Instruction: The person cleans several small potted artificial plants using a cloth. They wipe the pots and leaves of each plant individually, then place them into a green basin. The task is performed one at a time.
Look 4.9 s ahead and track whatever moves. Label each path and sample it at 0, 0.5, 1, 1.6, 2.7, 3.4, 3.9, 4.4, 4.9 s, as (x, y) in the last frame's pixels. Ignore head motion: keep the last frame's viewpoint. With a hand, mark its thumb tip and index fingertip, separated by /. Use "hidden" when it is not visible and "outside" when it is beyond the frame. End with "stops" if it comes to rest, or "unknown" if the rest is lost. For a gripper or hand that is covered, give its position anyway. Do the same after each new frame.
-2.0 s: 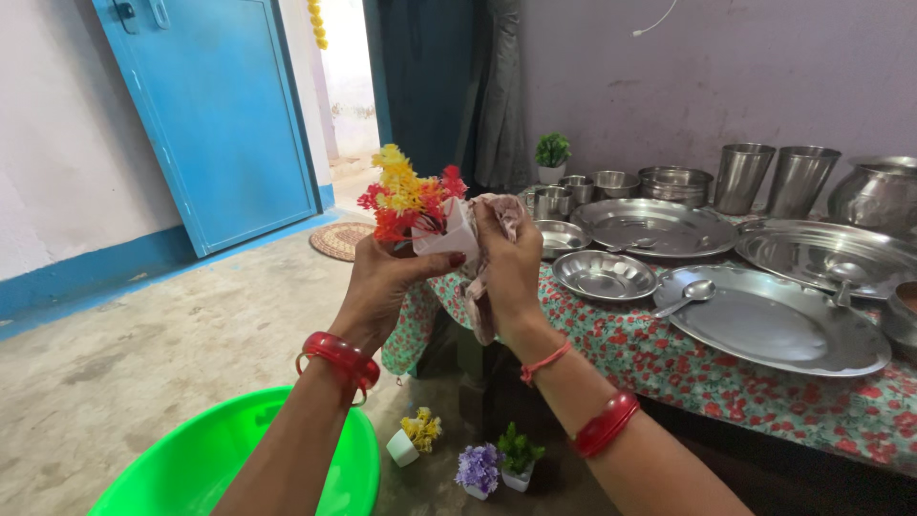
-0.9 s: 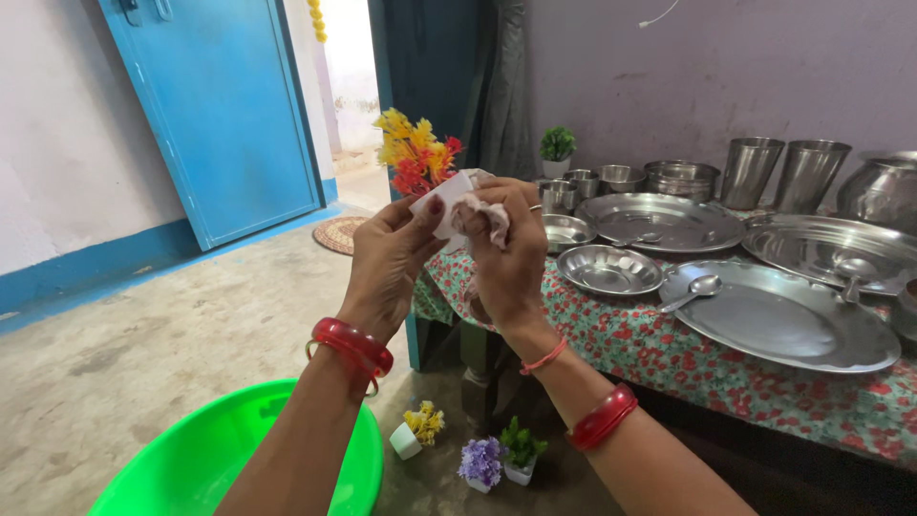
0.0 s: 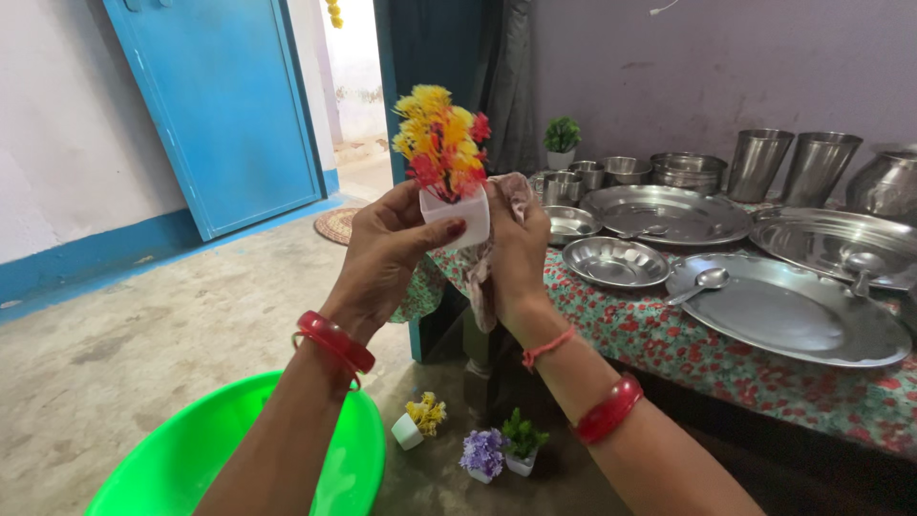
red and yellow artificial plant in white pot: (446, 166) (438, 161) (437, 140) (438, 149) (433, 168) (441, 181) (431, 179) (425, 178) (441, 178)
left hand: (454, 226)/(451, 183) (453, 214)/(449, 176) (444, 197)/(447, 184) (448, 203)/(452, 177) (447, 226)/(454, 191) (440, 231)/(452, 213) (440, 231)/(448, 209) (439, 227)/(441, 202) (441, 231)/(450, 190)

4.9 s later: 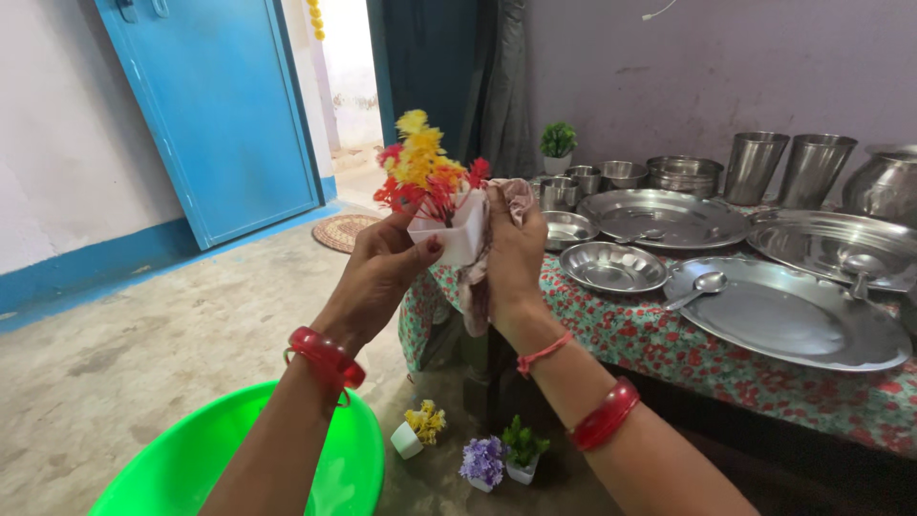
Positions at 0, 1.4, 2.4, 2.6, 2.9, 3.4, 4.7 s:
red and yellow artificial plant in white pot: (434, 189) (442, 189) (444, 179) (448, 175) (445, 181) (460, 189) (408, 216)
pale pink patterned cloth: (490, 232) (485, 244) (482, 255) (485, 250) (479, 253) (482, 265) (441, 301)
left hand: (436, 242)/(444, 201) (452, 251)/(448, 204) (431, 232)/(432, 204) (433, 226)/(442, 206) (448, 237)/(452, 205) (461, 246)/(455, 205) (424, 271)/(411, 234)
right hand: (493, 189)/(486, 202) (487, 198)/(480, 203) (495, 199)/(486, 201) (498, 196)/(491, 196) (491, 196)/(482, 200) (493, 205)/(477, 202) (444, 253)/(413, 253)

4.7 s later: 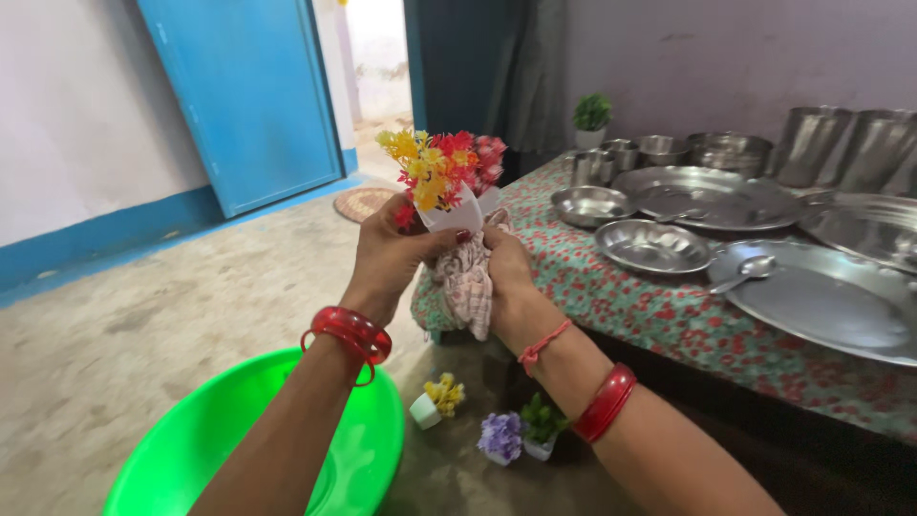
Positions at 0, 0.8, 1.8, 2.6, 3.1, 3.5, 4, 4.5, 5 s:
red and yellow artificial plant in white pot: (441, 181) (300, 436) (292, 461) stops
pale pink patterned cloth: (468, 272) (409, 386) (434, 415) (436, 407) (400, 355) (418, 257) (462, 176) (489, 190) (491, 182)
yellow and white artificial plant in white pot: (437, 400) hidden (444, 394) (422, 354) (335, 330) (303, 242) (357, 170) (391, 155) (412, 160)
left hand: (454, 240)/(442, 201) (320, 478)/(291, 460) (264, 468)/(232, 454) (296, 375)/(285, 362) (319, 315)/(351, 322) (316, 242)/(343, 232) (423, 170)/(425, 157) (447, 162)/(435, 156) (457, 181)/(435, 159)
right hand: (474, 223)/(441, 222) (406, 357)/(398, 367) (429, 405)/(444, 400) (429, 380)/(431, 369) (355, 349)/(361, 333) (409, 213)/(407, 199) (446, 175)/(467, 154) (466, 184)/(481, 175) (481, 167)/(477, 162)

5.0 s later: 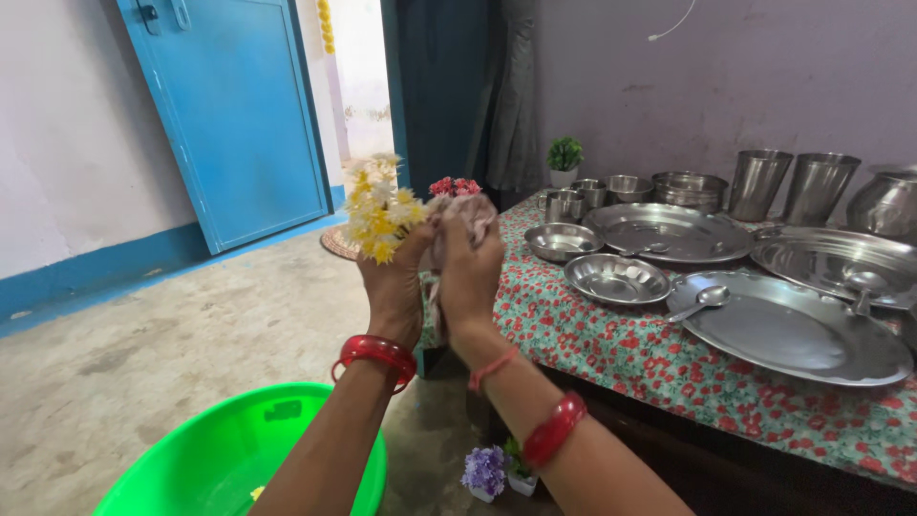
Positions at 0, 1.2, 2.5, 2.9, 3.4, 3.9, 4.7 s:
pale pink patterned cloth: (461, 226) (429, 268) (449, 252) (453, 235) (447, 235) (456, 246) (452, 262)
yellow and white artificial plant in white pot: (387, 218) (368, 228) (383, 213) (384, 203) (378, 205) (391, 216) (395, 204)
left hand: (431, 225)/(412, 205) (413, 236)/(402, 225) (415, 225)/(405, 202) (409, 221)/(404, 207) (401, 225)/(394, 208) (407, 242)/(408, 216) (407, 231)/(405, 205)
right hand: (452, 214)/(449, 209) (431, 238)/(433, 233) (450, 215)/(441, 210) (447, 213)/(447, 213) (438, 208)/(437, 210) (439, 210)/(432, 209) (452, 216)/(450, 221)

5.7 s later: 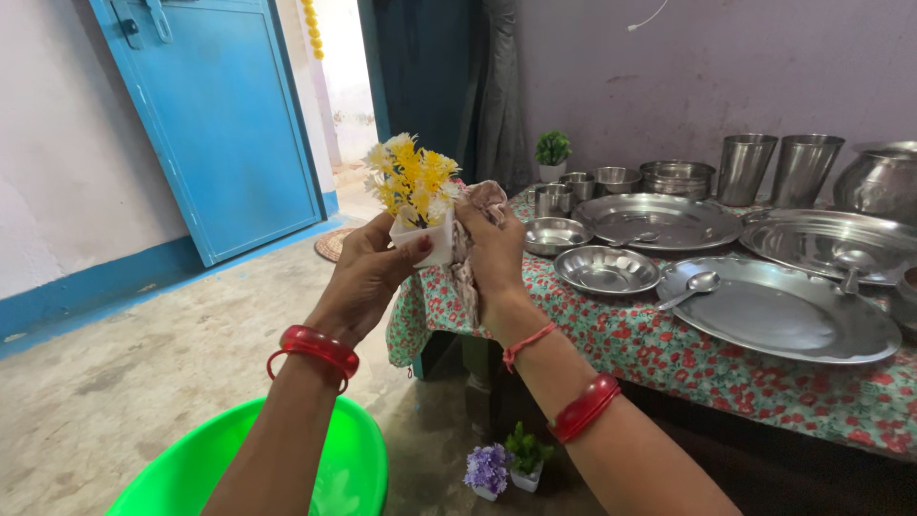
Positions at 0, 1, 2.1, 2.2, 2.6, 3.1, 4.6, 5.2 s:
pale pink patterned cloth: (470, 244) (466, 246) (490, 247) (492, 251) (487, 248) (473, 263) (482, 247) (478, 257)
yellow and white artificial plant in white pot: (415, 199) (409, 208) (441, 191) (445, 193) (441, 201) (417, 194) (429, 209) (429, 200)
left hand: (426, 242)/(430, 207) (424, 252)/(426, 214) (453, 234)/(449, 212) (447, 238)/(452, 217) (428, 243)/(445, 228) (414, 231)/(421, 214) (421, 250)/(436, 236) (444, 251)/(442, 226)
right hand: (457, 202)/(453, 202) (453, 216)/(451, 216) (488, 217)/(487, 220) (493, 214)/(487, 222) (476, 213)/(474, 225) (471, 220)/(467, 227) (468, 215)/(464, 224) (468, 221)/(467, 234)

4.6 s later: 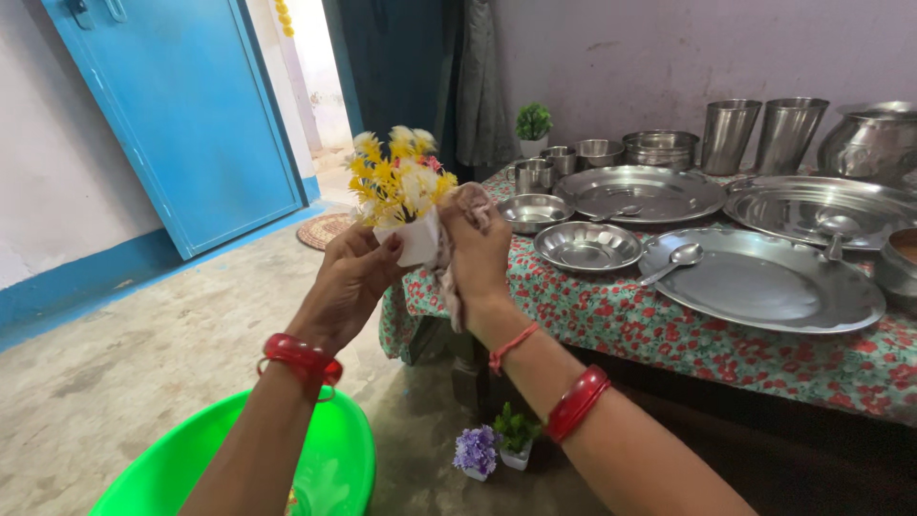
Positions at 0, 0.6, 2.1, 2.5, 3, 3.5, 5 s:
pale pink patterned cloth: (458, 232) (454, 243) (435, 250) (455, 244) (445, 239) (434, 255) (436, 249)
yellow and white artificial plant in white pot: (401, 195) (400, 185) (376, 195) (412, 180) (393, 179) (378, 187) (392, 183)
left hand: (394, 238)/(410, 223) (419, 239)/(416, 212) (398, 238)/(396, 212) (390, 214)/(403, 206) (397, 222)/(406, 205) (390, 225)/(393, 205) (405, 232)/(408, 212)

